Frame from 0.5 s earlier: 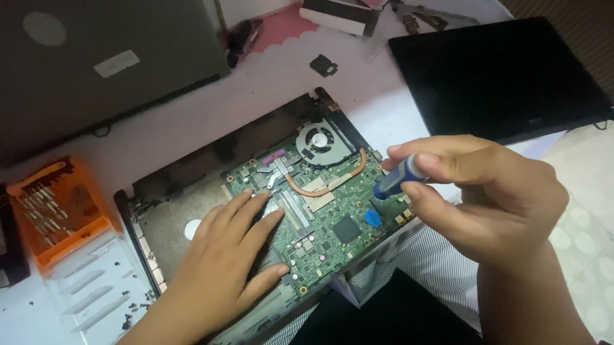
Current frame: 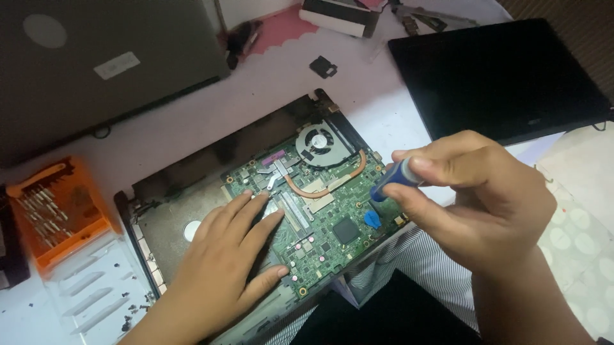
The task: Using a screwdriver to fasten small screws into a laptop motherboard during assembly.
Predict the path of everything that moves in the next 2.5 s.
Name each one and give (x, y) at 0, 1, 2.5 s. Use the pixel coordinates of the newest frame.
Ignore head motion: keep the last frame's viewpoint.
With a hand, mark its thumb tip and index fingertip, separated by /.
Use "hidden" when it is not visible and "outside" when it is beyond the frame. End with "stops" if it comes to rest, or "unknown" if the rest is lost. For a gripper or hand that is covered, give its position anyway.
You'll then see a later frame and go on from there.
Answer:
blue and gray screwdriver: (395, 179) (401, 176) (445, 155)
right hand: (389, 196)/(422, 174) (391, 175)/(429, 163) (436, 164)/(465, 122)

